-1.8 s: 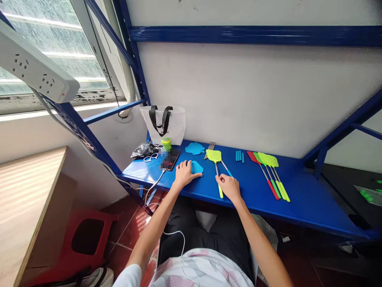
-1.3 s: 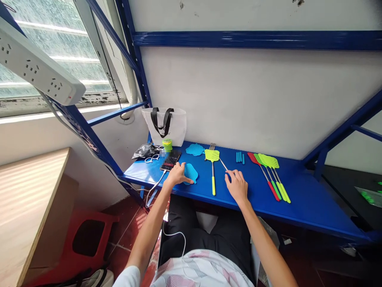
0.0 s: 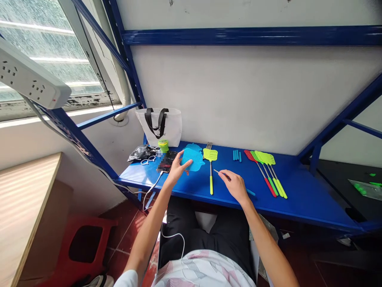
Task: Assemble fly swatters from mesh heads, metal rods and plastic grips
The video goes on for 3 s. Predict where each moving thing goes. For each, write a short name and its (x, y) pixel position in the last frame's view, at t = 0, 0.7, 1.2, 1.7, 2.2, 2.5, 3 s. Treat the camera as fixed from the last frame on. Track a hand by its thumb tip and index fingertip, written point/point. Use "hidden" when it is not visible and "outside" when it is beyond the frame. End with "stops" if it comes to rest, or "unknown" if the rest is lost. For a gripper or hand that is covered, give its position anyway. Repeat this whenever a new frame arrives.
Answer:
blue mesh swatter head: (193, 159) (200, 165) (202, 167) (197, 160) (215, 152) (217, 153) (218, 156)
metal rod with blue grip: (234, 182) (236, 182) (235, 185) (226, 180) (229, 176) (225, 175) (223, 179)
left hand: (193, 159)/(186, 150) (201, 164)/(195, 154) (203, 171)/(197, 157) (196, 161)/(191, 154) (200, 166)/(200, 162) (202, 173)/(203, 169) (202, 173)/(203, 169)
right hand: (220, 173)/(218, 174) (220, 175)/(217, 174) (218, 175)/(215, 178) (218, 178)/(217, 178) (226, 171)/(226, 179) (224, 173)/(224, 178) (221, 172)/(225, 181)

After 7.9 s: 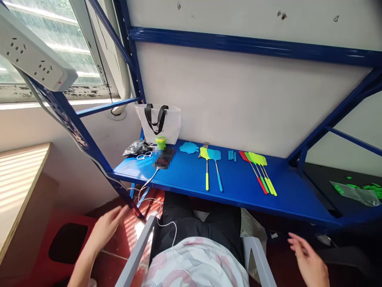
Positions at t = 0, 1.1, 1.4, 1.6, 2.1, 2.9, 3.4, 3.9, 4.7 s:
blue mesh swatter head: (214, 155) (214, 155) (214, 155) (216, 155) (207, 147) (179, 139) (169, 137) (148, 136) (179, 156)
metal rod with blue grip: (218, 176) (218, 176) (218, 176) (222, 177) (222, 173) (201, 187) (197, 196) (209, 166) (221, 177)
right hand: (286, 238)/(282, 234) (217, 176)/(213, 171) (218, 175)/(214, 172) (220, 175)/(217, 173) (220, 173)/(217, 167) (197, 181)/(204, 193) (194, 203)/(203, 214) (230, 179)/(230, 184) (213, 174)/(211, 177)

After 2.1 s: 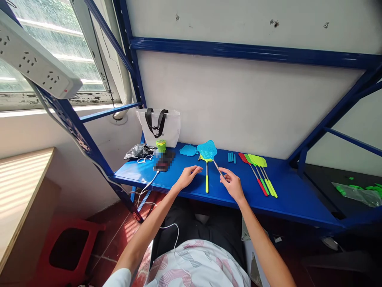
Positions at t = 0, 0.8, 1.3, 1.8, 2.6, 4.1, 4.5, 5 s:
blue mesh swatter head: (207, 150) (178, 142) (169, 141) (149, 140) (179, 159) (181, 148) (166, 146) (144, 142)
metal rod with blue grip: (222, 175) (202, 190) (197, 199) (209, 169) (221, 180) (221, 175) (217, 173) (213, 167)
left hand: (201, 168)/(204, 169) (191, 154)/(193, 160) (173, 149)/(175, 154) (161, 143)/(168, 150) (196, 163)/(205, 172) (198, 157)/(201, 161) (185, 151)/(187, 157) (161, 143)/(167, 149)
right hand: (220, 176)/(217, 170) (197, 184)/(204, 196) (194, 206)/(204, 217) (230, 181)/(231, 187) (213, 177)/(211, 180) (220, 175)/(221, 182) (225, 176)/(225, 183) (242, 177)/(242, 181)

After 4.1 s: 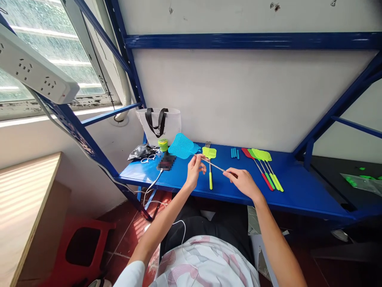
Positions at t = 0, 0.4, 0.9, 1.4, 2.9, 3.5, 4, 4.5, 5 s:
blue mesh swatter head: (183, 147) (167, 145) (145, 143) (161, 147) (194, 157) (223, 152) (221, 156) stops
metal rod with blue grip: hidden (223, 168) (218, 164) (224, 165) hidden (230, 178) (226, 175) stops
neon yellow fly swatter: (210, 168) (210, 168) (210, 168) (210, 168) (210, 168) (210, 168) (213, 173) (214, 176) (213, 166)
left hand: (199, 154)/(204, 158) (186, 149)/(189, 156) (163, 142)/(168, 148) (182, 150)/(190, 151) (215, 164)/(222, 168) (214, 172)/(212, 172) (222, 190)/(222, 191) (203, 168)/(200, 180) (208, 160)/(213, 162)
right hand: (223, 172)/(225, 179) (228, 173)/(228, 179) (246, 173)/(246, 177) (242, 171)/(242, 174) (217, 173)/(211, 169) (227, 168)/(227, 174) (221, 173)/(223, 178) (217, 179)/(218, 182) (222, 173)/(221, 173)

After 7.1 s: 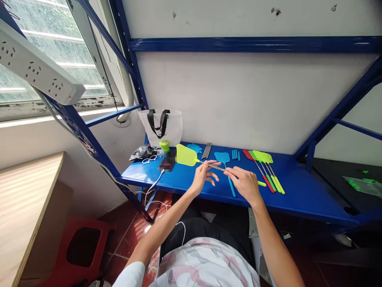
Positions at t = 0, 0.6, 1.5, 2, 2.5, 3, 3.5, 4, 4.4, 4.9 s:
neon yellow fly swatter: (218, 168) (217, 170) (207, 162) (206, 159) (211, 159) (221, 172) (224, 170) (217, 173) (223, 178) (207, 165)
left hand: (208, 160)/(217, 162) (221, 173)/(226, 170) (189, 152)/(196, 158) (157, 141)/(165, 149) (163, 142)/(171, 147) (220, 168)/(230, 167) (220, 169)/(228, 169) (214, 167)/(223, 164) (219, 171)/(227, 170) (201, 155)/(208, 160)
right hand: (226, 170)/(224, 172) (222, 171)/(218, 172) (230, 171)/(228, 172) (255, 171)/(253, 170) (258, 169)/(255, 169) (225, 172)/(222, 175) (227, 171)/(223, 172) (221, 174)/(215, 175) (221, 176)/(217, 179) (213, 181)/(217, 184)

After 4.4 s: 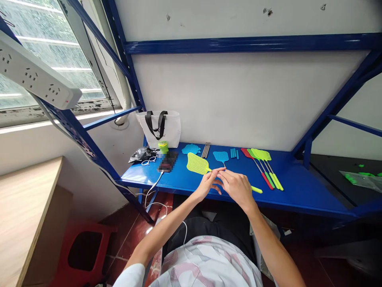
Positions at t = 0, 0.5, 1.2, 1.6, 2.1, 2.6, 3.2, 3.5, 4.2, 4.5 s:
neon yellow fly swatter: (223, 176) (206, 165) (209, 167) (208, 169) stops
left hand: (218, 170)/(226, 169) (200, 155)/(207, 159) (213, 170)/(214, 170) (209, 171)/(209, 164) (210, 175)/(213, 170) (204, 170)/(204, 166) stops
right hand: (220, 175)/(217, 178) (213, 180)/(217, 183) (213, 181)/(216, 188) (211, 176)/(215, 185) (235, 168)/(235, 174) (234, 171)/(231, 171) stops

